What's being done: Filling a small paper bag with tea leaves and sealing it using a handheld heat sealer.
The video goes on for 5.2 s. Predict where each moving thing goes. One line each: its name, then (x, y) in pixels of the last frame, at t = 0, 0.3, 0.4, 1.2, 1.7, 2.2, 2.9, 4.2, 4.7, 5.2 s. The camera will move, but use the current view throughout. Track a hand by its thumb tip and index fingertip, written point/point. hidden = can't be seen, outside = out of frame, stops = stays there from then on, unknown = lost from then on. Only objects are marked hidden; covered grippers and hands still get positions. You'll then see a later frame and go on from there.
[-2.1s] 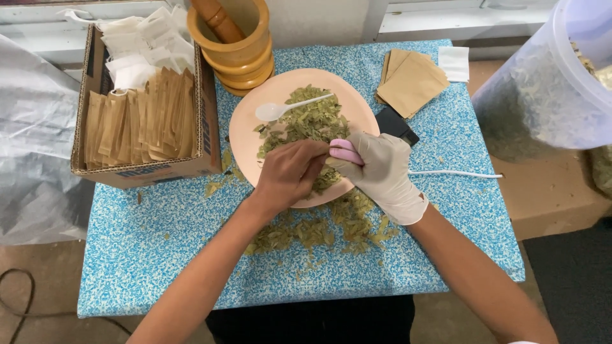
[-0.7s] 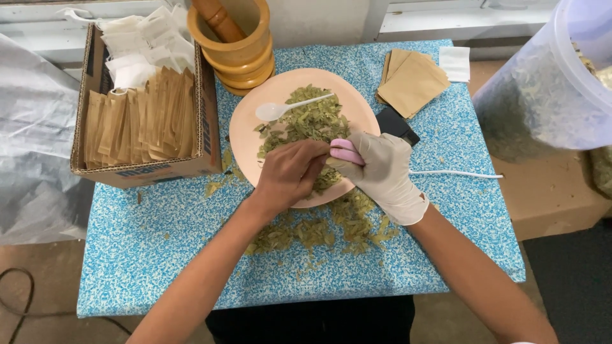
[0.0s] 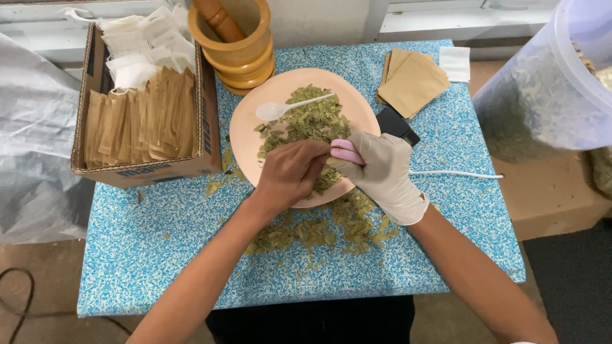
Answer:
left hand: (326, 153)/(331, 150) (327, 153)/(332, 150) (327, 152)/(332, 150) (327, 153)/(331, 151) (327, 153)/(331, 152) (327, 153)/(331, 151) (328, 154)/(330, 153) (326, 148)/(330, 146) (316, 143)/(317, 147) (314, 141)/(316, 147)
right hand: (337, 156)/(351, 156) (338, 156)/(352, 155) (338, 157)/(351, 155) (334, 157)/(350, 155) (336, 155)/(350, 156) (332, 155)/(349, 156) (333, 155)/(349, 155) (335, 152)/(353, 156) (333, 156)/(339, 127) (332, 149)/(341, 131)

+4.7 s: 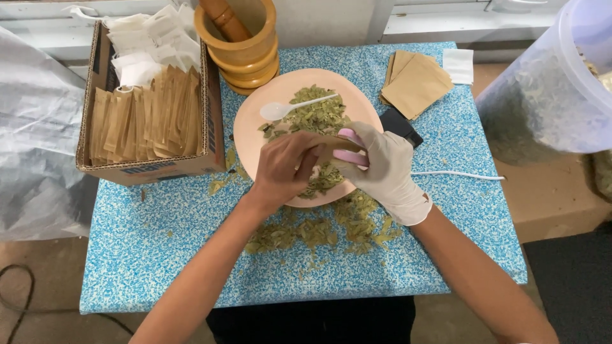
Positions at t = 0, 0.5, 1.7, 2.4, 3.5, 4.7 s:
left hand: (320, 143)/(321, 148) (319, 142)/(320, 148) (321, 144)/(322, 135) stops

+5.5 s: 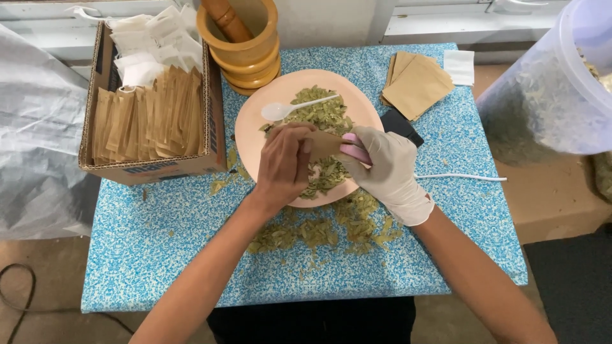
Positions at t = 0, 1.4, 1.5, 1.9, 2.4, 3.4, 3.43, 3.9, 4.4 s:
pink handheld heat sealer: (356, 148) (356, 148) (355, 148) (356, 148) (354, 152) (366, 141) (365, 139) (351, 144) (350, 146)
small brown paper bag: (325, 144) (326, 145) (326, 145) (326, 145) (328, 150) (331, 149) (332, 148) (329, 170) (327, 172)
left hand: (308, 143)/(313, 137) (308, 142)/(313, 135) (307, 142)/(312, 135) (308, 143)/(313, 135) (318, 149)/(323, 145) (329, 149)/(320, 147) (328, 149)/(319, 149) (334, 159)/(331, 172) (328, 155)/(330, 168)
right hand: (338, 150)/(348, 136) (338, 152)/(348, 138) (338, 152)/(348, 138) (338, 150)/(350, 137) (339, 156)/(349, 139) (349, 138)/(357, 132) (350, 137)/(359, 130) (341, 146)/(350, 143) (339, 150)/(347, 146)

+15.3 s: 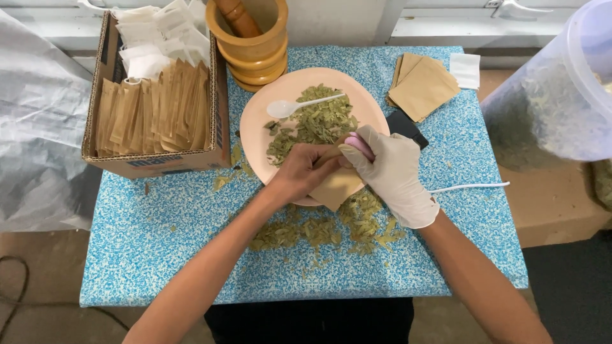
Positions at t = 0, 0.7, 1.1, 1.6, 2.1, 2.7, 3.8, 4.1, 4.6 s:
small brown paper bag: (335, 177) (334, 177) (334, 177) (327, 168) (325, 163) stops
left hand: (344, 156)/(339, 177) (343, 155)/(343, 174) (344, 154)/(341, 173) (336, 146)/(342, 156) (331, 146)/(325, 164) stops

